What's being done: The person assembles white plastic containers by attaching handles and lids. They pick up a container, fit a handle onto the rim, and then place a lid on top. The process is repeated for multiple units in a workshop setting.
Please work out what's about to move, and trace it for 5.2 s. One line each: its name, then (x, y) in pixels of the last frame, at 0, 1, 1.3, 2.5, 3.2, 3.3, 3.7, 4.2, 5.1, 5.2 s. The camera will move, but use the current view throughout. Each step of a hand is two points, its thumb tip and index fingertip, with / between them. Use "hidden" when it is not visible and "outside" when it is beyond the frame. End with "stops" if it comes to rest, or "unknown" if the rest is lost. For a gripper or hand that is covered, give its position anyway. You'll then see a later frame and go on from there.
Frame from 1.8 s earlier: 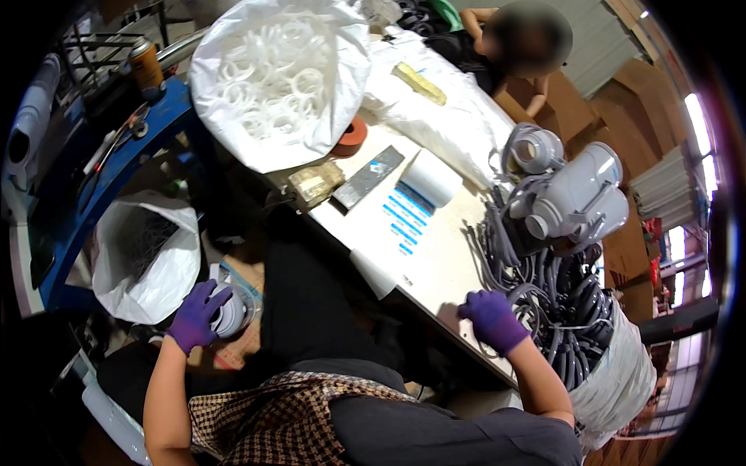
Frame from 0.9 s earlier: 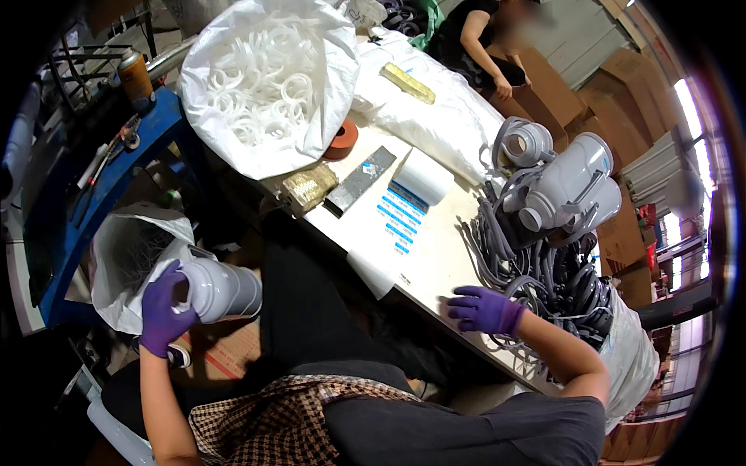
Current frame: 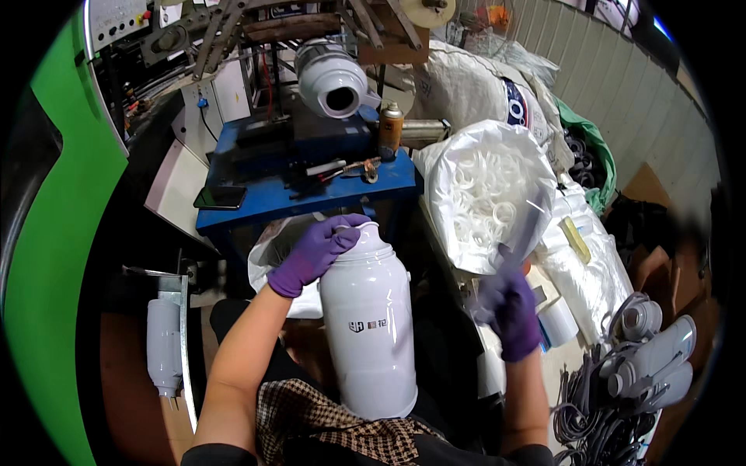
white plastic flask shell: (368, 320) (330, 339) (331, 343) (378, 312) (351, 314) (366, 324) (480, 293) (525, 281) (610, 252) (610, 252)
grey curved carry handle: (527, 227) (350, 189) (357, 193) (372, 189) (345, 185) (375, 189) (611, 215) hidden hidden hidden
left hand: (354, 237)/(363, 228) (335, 245)/(340, 257) (348, 261)/(340, 265) (341, 254)/(372, 249) (331, 234)/(360, 240) (334, 238)/(352, 234) (342, 274)/(347, 253) (183, 318)/(174, 308) (261, 324)/(252, 305) (254, 337)/(245, 321)
right hand: (504, 273)/(501, 257) (422, 235)/(381, 230) (403, 245)/(369, 247) (402, 235)/(389, 265) (394, 225)/(382, 229) (419, 227)/(394, 229) (550, 270)/(544, 253) (559, 281)/(559, 264) (395, 298)/(398, 287) (399, 320)/(398, 302)

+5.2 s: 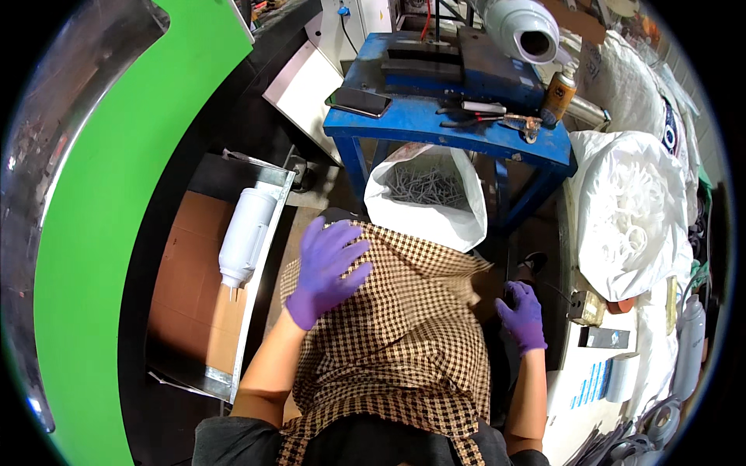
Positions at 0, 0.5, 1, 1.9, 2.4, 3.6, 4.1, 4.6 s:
white plastic flask shell: (247, 235) (247, 235) (236, 227) (297, 175) (452, 277) (438, 194) (444, 216) (453, 234)
white plastic ring: hidden hidden hidden hidden hidden (636, 242) (593, 279) (511, 284)
left hand: (362, 262)/(361, 241) (223, 290)/(225, 294) (198, 260)/(200, 258) (306, 221)/(287, 172) (465, 319)/(489, 276) (451, 217)/(439, 172) (468, 242)/(463, 198) (463, 263)/(469, 218)
right hand: (504, 299)/(512, 280) (441, 383)/(488, 334) (418, 355)/(453, 330) (480, 334)/(492, 308) (464, 328)/(469, 306) (628, 262)/(627, 247) (580, 285)/(583, 270) (492, 294)/(499, 291)

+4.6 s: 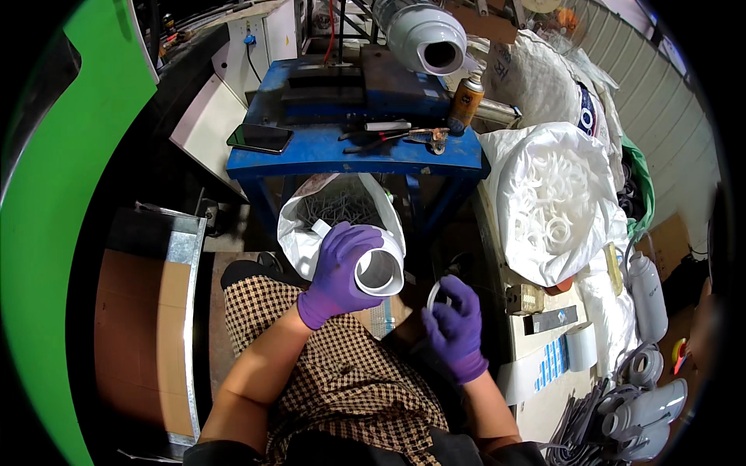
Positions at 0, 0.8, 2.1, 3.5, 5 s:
white plastic flask shell: (422, 35) (422, 35) (422, 35) (438, 34) (406, 305)
white plastic flask shell: (371, 259) (380, 259) (518, 293) (293, 288) (630, 155)
white plastic ring: (441, 298) (403, 284) hidden hidden hidden
left hand: (386, 288)/(383, 244) (402, 288)/(411, 260) (431, 363)/(453, 381) (234, 364)/(197, 298) (374, 332)/(400, 325)
right hand: (423, 313)/(430, 308) (388, 297)/(389, 287) (562, 362)/(565, 360) (426, 90)/(441, 73) (499, 270)/(502, 282)

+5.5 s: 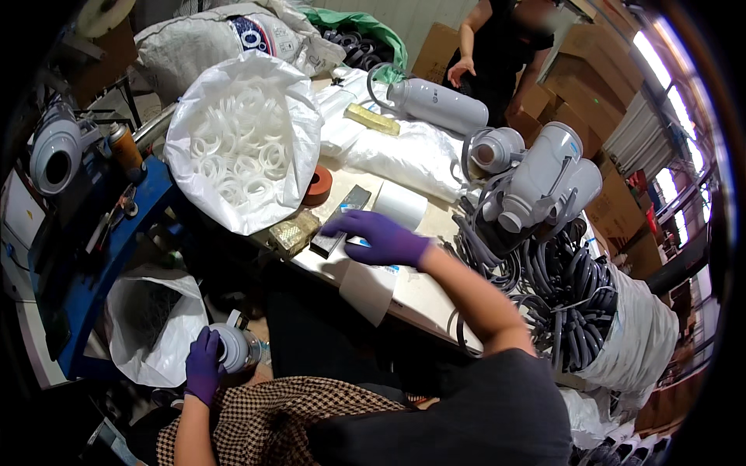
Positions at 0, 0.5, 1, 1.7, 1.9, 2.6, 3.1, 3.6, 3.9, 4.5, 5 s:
white plastic flask shell: (235, 347) (210, 343) (205, 374) (177, 397) (177, 398) (192, 391) (188, 386) (198, 386) (191, 384) (161, 401) (179, 393)
grey curved carry handle: hidden (459, 282) (218, 170) (110, 254) (110, 254) (151, 303) (193, 341) (111, 253) (104, 260) (98, 288) (102, 252)
left hand: (219, 367)/(215, 334) (174, 362)/(161, 341) (110, 300)/(136, 290) (129, 326)/(127, 301) (129, 328)/(128, 300) (143, 378)/(134, 362) (173, 382)/(156, 369) (114, 324)/(122, 300) (118, 314)/(133, 297) (127, 324)/(142, 304) (130, 313)/(143, 294)
right hand: (346, 249)/(326, 232) (472, 274)/(469, 270) (285, 214)/(258, 220) (173, 255)/(160, 268) (181, 242)/(161, 254) (143, 316)/(139, 323) (158, 319)/(142, 325) (162, 314)/(147, 311) (156, 252)/(139, 258) (146, 317)/(148, 322) (148, 266)/(140, 275)

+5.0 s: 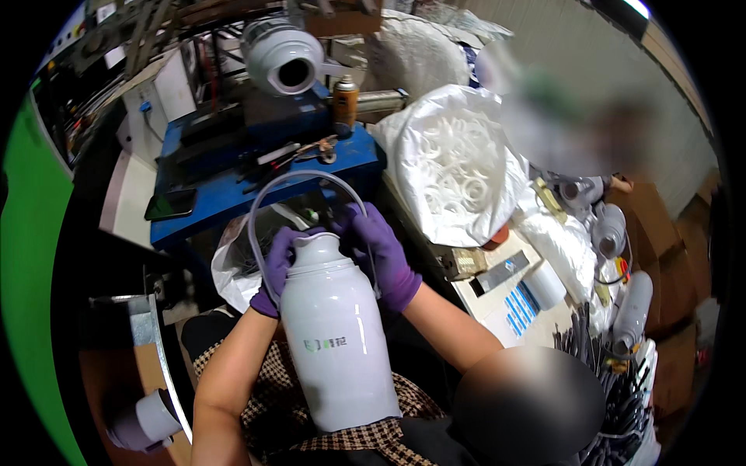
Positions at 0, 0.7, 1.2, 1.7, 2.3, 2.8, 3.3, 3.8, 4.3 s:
white plastic flask shell: (338, 338) (627, 187) hidden hidden hidden hidden hidden hidden hidden
grey curved carry handle: (308, 174) (625, 295) hidden hidden hidden hidden hidden hidden hidden
white plastic flask shell: (145, 422) (145, 422) (145, 422) (142, 437) (141, 385) (339, 288) (283, 298) (283, 292) (298, 265)
left hand: (293, 239)/(317, 232) (276, 277)/(271, 253) (132, 337)/(127, 324) (164, 446)/(175, 438) (145, 409)/(152, 386) (232, 339)/(241, 277) (292, 310)/(269, 270) (346, 318)/(338, 290) (342, 299)/(344, 277)
right hand: (360, 216)/(340, 217) (625, 275)/(620, 256) (595, 251)/(597, 235) (436, 284)/(425, 278) (389, 325)/(383, 315) (412, 304)/(401, 293) (386, 294)/(381, 274) (332, 345)/(328, 322) (329, 346)/(320, 307)

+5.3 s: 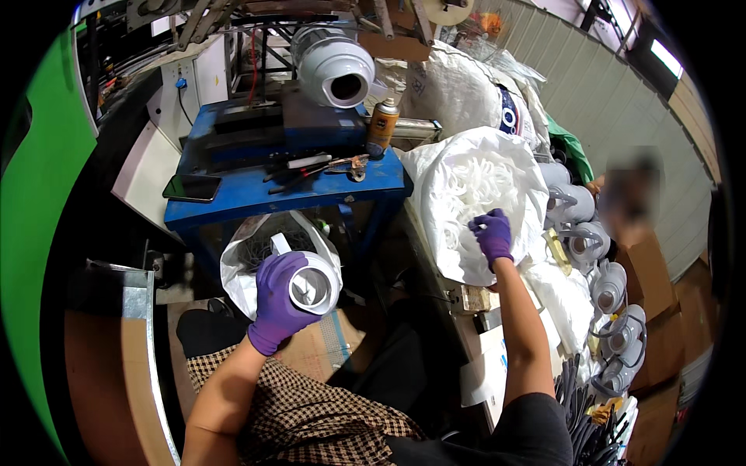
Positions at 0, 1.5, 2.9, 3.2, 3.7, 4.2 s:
white plastic flask shell: (333, 65) (333, 65) (333, 65) (333, 65) (333, 65) (391, 191)
white plastic flask shell: (308, 283) (341, 318) (426, 313) (449, 290) (258, 187) (226, 146)
white plastic ring: (478, 226) (349, 332) hidden hidden hidden hidden
small blue sticker: hidden hidden (495, 280) (501, 255) (231, 116) (237, 70)
left hand: (325, 300)/(308, 264) (351, 342)/(347, 313) (368, 385)/(388, 405) (370, 364)/(395, 357) (206, 300)/(217, 264) (185, 249)/(170, 215)
right hand: (470, 225)/(474, 221) (367, 360)/(364, 343) (481, 278)/(492, 266) (509, 240)/(504, 244) (394, 127)/(405, 96) (422, 291)/(438, 280)

